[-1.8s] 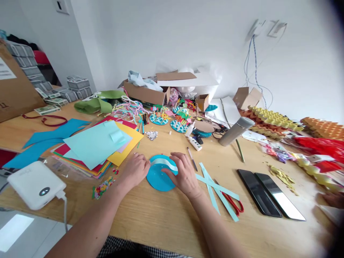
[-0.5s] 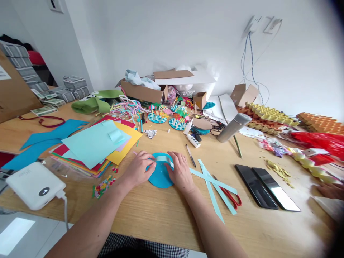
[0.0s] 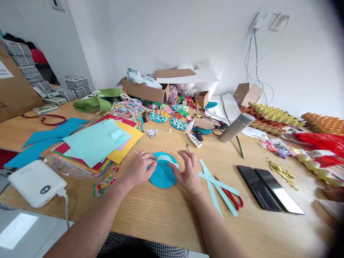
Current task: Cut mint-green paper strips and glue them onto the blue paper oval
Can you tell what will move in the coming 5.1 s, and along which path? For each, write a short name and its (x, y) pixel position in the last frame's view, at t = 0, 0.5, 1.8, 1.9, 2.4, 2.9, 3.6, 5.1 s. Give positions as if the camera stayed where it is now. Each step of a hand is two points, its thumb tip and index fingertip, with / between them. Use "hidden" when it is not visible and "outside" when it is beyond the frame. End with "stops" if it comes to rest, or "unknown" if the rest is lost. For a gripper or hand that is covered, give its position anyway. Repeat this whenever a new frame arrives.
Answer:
left hand: (156, 162)/(158, 166) (151, 157)/(153, 166) (154, 160)/(156, 169) (153, 160)/(157, 169) (155, 160)/(161, 159) (157, 165)/(164, 159) (154, 160)/(160, 154) (152, 161)/(158, 156)
right hand: (173, 163)/(177, 151) (173, 162)/(171, 151) (169, 174)/(165, 157) (168, 174)/(164, 157) (168, 173)/(166, 157) (168, 172)/(168, 156) (158, 172)/(165, 160) (155, 174)/(162, 161)

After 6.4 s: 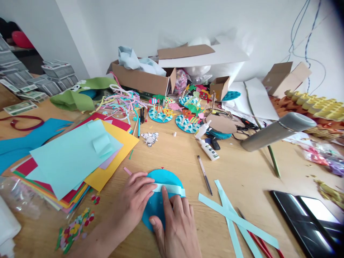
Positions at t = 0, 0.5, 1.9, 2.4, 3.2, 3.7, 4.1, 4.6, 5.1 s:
left hand: (151, 188)/(158, 187) (150, 188)/(158, 187) (152, 188)/(158, 185) (150, 189)/(157, 184) (151, 189)/(158, 184) (151, 188)/(159, 183) (152, 190)/(159, 183) (143, 181)/(148, 172) (144, 205)/(156, 195)
right hand: (149, 218)/(162, 189) (150, 216)/(162, 188) (151, 213)/(162, 189) (153, 211)/(162, 189) (152, 211)/(161, 189) (152, 210)/(161, 190) (152, 210)/(161, 189) (152, 210)/(161, 190) (160, 207)/(161, 189)

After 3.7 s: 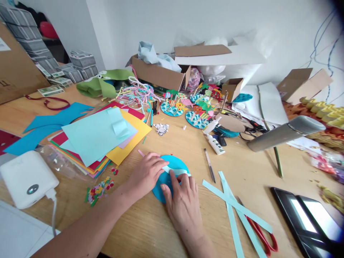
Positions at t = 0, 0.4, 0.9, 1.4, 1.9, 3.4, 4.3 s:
left hand: (163, 168)/(170, 164) (163, 169)/(170, 164) (158, 159)/(163, 152) (158, 176)/(168, 171) (162, 186)/(170, 177) (163, 182)/(170, 170) (149, 165)/(159, 158)
right hand: (163, 184)/(170, 171) (163, 184)/(170, 171) (163, 184)/(170, 171) (169, 183)/(170, 171) (172, 186)/(171, 171) (174, 187)/(169, 172) (175, 186)/(172, 170)

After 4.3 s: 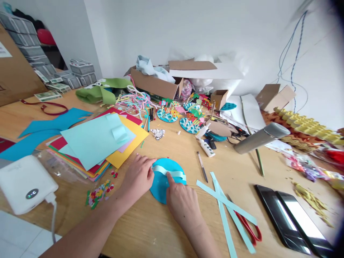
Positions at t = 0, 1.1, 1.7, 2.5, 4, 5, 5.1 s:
left hand: (148, 168)/(157, 160) (149, 170)/(161, 159) (150, 174)/(161, 159) (149, 174)/(161, 160) (151, 187)/(161, 168) (153, 189)/(158, 170) (155, 187)/(159, 170)
right hand: (172, 187)/(168, 172) (173, 182)/(169, 180) (173, 175)/(171, 180) (174, 183)/(167, 178) (175, 183)/(167, 177) (176, 182)/(168, 180) (175, 183)/(169, 180)

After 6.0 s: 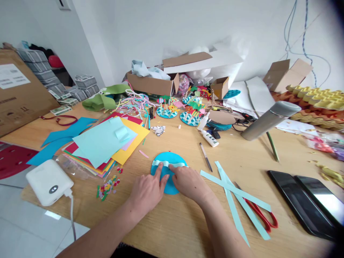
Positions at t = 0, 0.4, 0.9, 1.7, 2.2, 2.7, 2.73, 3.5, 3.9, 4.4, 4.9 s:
left hand: (166, 175)/(161, 163) (167, 176)/(160, 163) (167, 175)/(161, 163) (166, 175)/(161, 165) (167, 171)/(162, 166) (167, 170)/(163, 166) (166, 171)/(163, 167) (167, 176)/(162, 171) (167, 174)/(162, 168) (166, 170)/(162, 165) (162, 165)/(161, 164)
right hand: (174, 174)/(169, 169) (175, 174)/(169, 169) (174, 174)/(169, 170) (176, 173)/(169, 170) (175, 173)/(171, 171) (176, 174)/(171, 171) (176, 174)/(171, 170) (177, 181)/(171, 171) (176, 177)/(170, 170) (178, 170)/(170, 173) (183, 164)/(173, 160)

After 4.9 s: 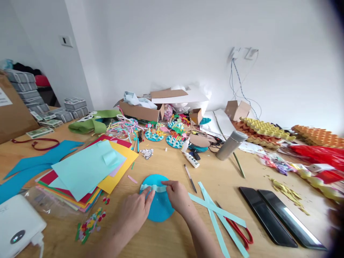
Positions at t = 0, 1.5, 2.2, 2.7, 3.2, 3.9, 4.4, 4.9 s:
left hand: (152, 190)/(150, 189) (165, 207)/(165, 199) (165, 209)/(164, 200) (165, 208)/(165, 197) (164, 209)/(165, 198) (164, 209)/(165, 198) (163, 210)/(165, 199) (164, 210)/(163, 202)
right hand: (171, 187)/(161, 183) (176, 198)/(168, 187) (174, 200)/(167, 189) (172, 201)/(165, 190) (171, 203)/(166, 191) (171, 206)/(166, 191) (172, 203)/(166, 191) (174, 196)/(165, 193)

